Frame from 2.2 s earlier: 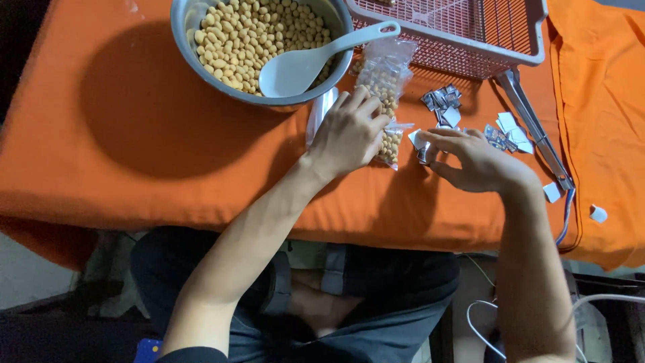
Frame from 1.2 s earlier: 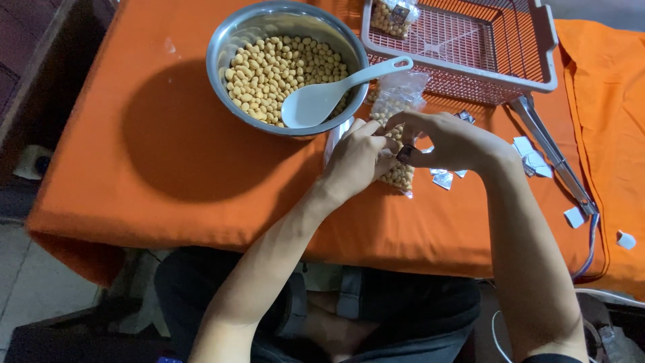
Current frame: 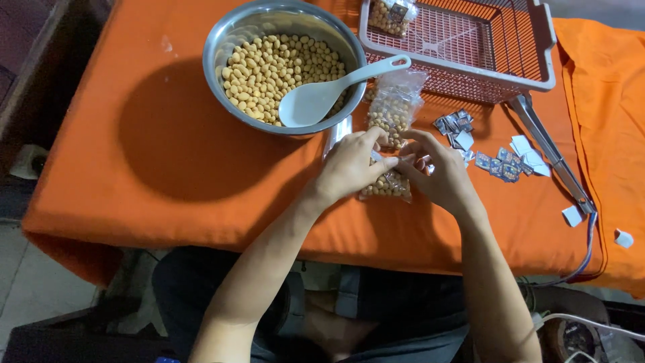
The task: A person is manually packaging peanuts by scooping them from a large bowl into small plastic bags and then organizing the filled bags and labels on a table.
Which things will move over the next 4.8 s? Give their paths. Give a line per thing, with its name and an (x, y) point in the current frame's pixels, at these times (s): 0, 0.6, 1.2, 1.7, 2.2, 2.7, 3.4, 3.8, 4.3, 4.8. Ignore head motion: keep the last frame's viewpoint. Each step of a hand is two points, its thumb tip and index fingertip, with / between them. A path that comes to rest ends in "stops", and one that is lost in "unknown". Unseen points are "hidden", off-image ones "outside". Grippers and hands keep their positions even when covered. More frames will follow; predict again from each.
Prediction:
small clear bag of peanuts: (387, 182) (399, 172) (439, 144) (394, 23) stops
small clear bag of peanuts: (391, 115) (391, 115) (391, 115) (391, 115) (391, 115) (391, 115) (409, 134) (416, 156) (417, 172) (416, 174)
stack of empty clear plastic bags: (338, 137) (338, 137) (338, 137) (338, 137) (333, 144) (318, 144) (315, 150) stops
small dark printed label: (399, 158) (406, 165) (438, 144) (420, 76) (405, 20) stops
left hand: (395, 161)/(388, 144) (399, 169)/(403, 139) (415, 143)/(402, 132) (409, 175)/(405, 184) (368, 144)/(367, 143) (344, 165)/(338, 168) (435, 154)/(418, 131) (428, 176)/(416, 161) (437, 183)/(427, 176) (443, 182)/(437, 169)
right hand: (399, 168)/(401, 134) (403, 177)/(408, 142) (440, 156)/(446, 122) (402, 29)/(403, 15) (448, 33)/(456, 11) (456, 117)/(458, 112) (424, 133)/(436, 128) (415, 132)/(419, 120) (449, 98)/(447, 97) (484, 100)/(485, 86)

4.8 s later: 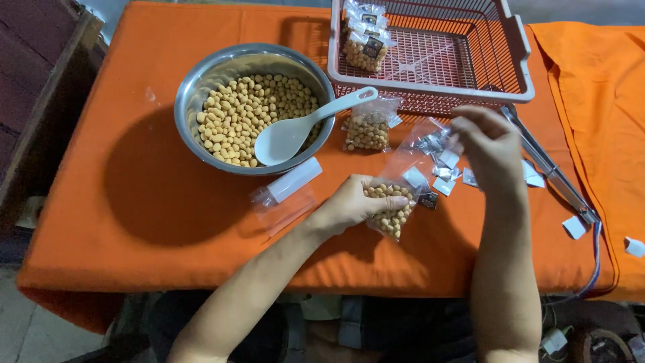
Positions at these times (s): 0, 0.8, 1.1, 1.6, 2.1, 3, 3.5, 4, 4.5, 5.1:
small clear bag of peanuts: (393, 202) (390, 201) (383, 203) (386, 196) (386, 193) (385, 191) (384, 190) (386, 186) (382, 193) (383, 193)
left hand: (418, 209)/(415, 195) (417, 199)/(410, 187) (392, 175)/(381, 163) (382, 155)/(377, 148) (369, 129)/(364, 123) (369, 146)/(376, 125) (367, 150)/(376, 144) (371, 147)/(371, 132) (371, 149)/(371, 136) (375, 150)/(375, 137)
right hand: (455, 122)/(454, 108) (413, 161)/(413, 128) (406, 155)/(400, 147) (403, 141)/(401, 135) (406, 134)/(404, 130) (406, 142)/(406, 133) (411, 150)/(409, 150) (403, 162)/(401, 126) (426, 167)/(371, 172) (378, 182)/(359, 173)

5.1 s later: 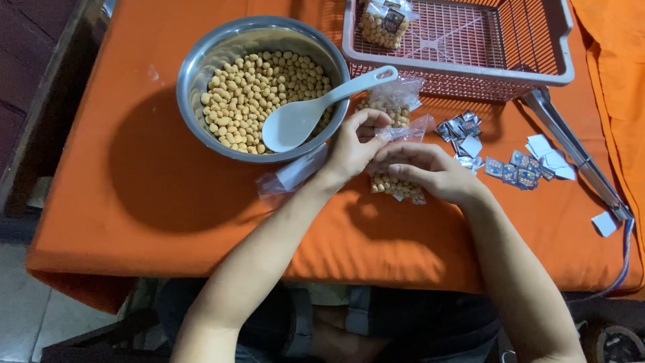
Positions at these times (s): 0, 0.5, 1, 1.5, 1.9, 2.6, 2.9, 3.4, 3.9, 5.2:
small clear bag of peanuts: (398, 182) (397, 181) (400, 173) (400, 173) (402, 172) (401, 172) (402, 171) (403, 165) (403, 164) (402, 159)
left hand: (391, 133)/(391, 119) (389, 134)/(392, 121) (390, 135)/(392, 121) (391, 135)/(392, 120) (391, 133)/(392, 120) (381, 140)/(394, 127) (391, 143)/(396, 124) (391, 136)/(403, 123) (387, 143)/(402, 126) (399, 140)/(404, 131)
right hand: (393, 169)/(373, 159) (391, 166)/(375, 160) (445, 139)/(428, 139) (416, 136)/(420, 122) (433, 138)/(438, 109) (427, 143)/(427, 137) (428, 142)/(428, 141) (427, 145)/(425, 131) (423, 146)/(428, 142) (422, 151)/(418, 136)

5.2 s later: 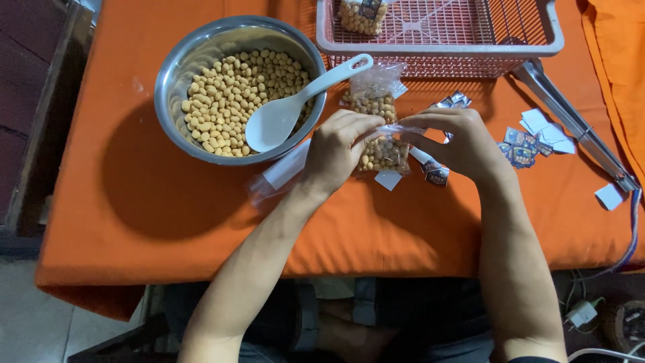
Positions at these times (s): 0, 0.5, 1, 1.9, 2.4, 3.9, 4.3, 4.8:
left hand: (379, 130)/(384, 121) (377, 130)/(384, 126) (376, 133)/(389, 129) (378, 139)/(380, 128) (377, 132)/(378, 117) (398, 149)/(396, 122) (380, 148)/(385, 128) (376, 151)/(382, 132)
right hand: (403, 140)/(397, 126) (403, 138)/(399, 125) (399, 141)/(400, 127) (401, 143)/(398, 132) (404, 141)/(399, 123) (403, 146)/(400, 132) (430, 160)/(434, 140) (422, 160)/(423, 153)

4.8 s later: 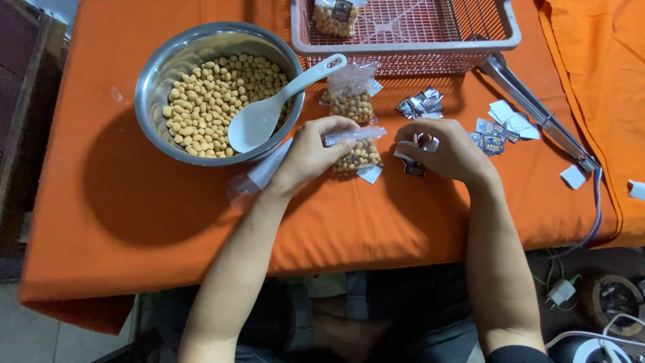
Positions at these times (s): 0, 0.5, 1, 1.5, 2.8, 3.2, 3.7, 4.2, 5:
small dark printed label: hidden hidden hidden hidden (404, 123) (413, 134) (414, 138) (373, 144) (368, 143)
small white square label: (405, 152) (445, 179) stops
right hand: (398, 151)/(399, 144) (425, 108)/(426, 99) (403, 108)/(404, 101) (388, 122)/(397, 115) (425, 98)/(429, 78) (414, 139)/(396, 120) (415, 139)/(410, 130) (371, 144)/(356, 121) (366, 142)/(355, 117)

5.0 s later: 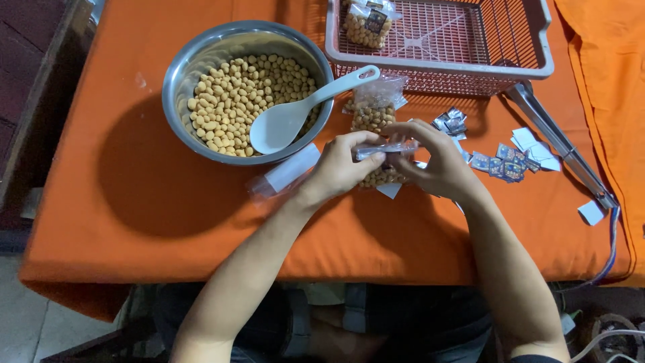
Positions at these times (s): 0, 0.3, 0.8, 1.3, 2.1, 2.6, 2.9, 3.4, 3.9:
small clear bag of peanuts: (383, 168) (383, 164) (439, 107) (362, 37) (370, 38) stops
small clear bag of peanuts: (375, 110) (375, 110) (375, 110) (375, 110) (372, 114) (382, 145) (386, 152) (388, 171) (388, 170)
small dark printed label: (394, 158) (392, 157) (456, 103) (370, 36) (374, 33) stops
left hand: (382, 156)/(385, 140) (383, 152)/(387, 140) (379, 143)/(379, 144) (387, 171)/(379, 168) (372, 143)/(343, 106) (406, 164)/(399, 148) (406, 162)/(403, 152) (406, 169)/(412, 170) (410, 171)/(407, 179)
right hand: (391, 157)/(383, 131) (388, 171)/(388, 130) (450, 127)/(449, 73) (369, 46)/(375, 18) (387, 105)/(391, 72) (396, 147)/(389, 95) (388, 138)/(385, 119) (427, 127)/(426, 97) (450, 77)/(444, 70)

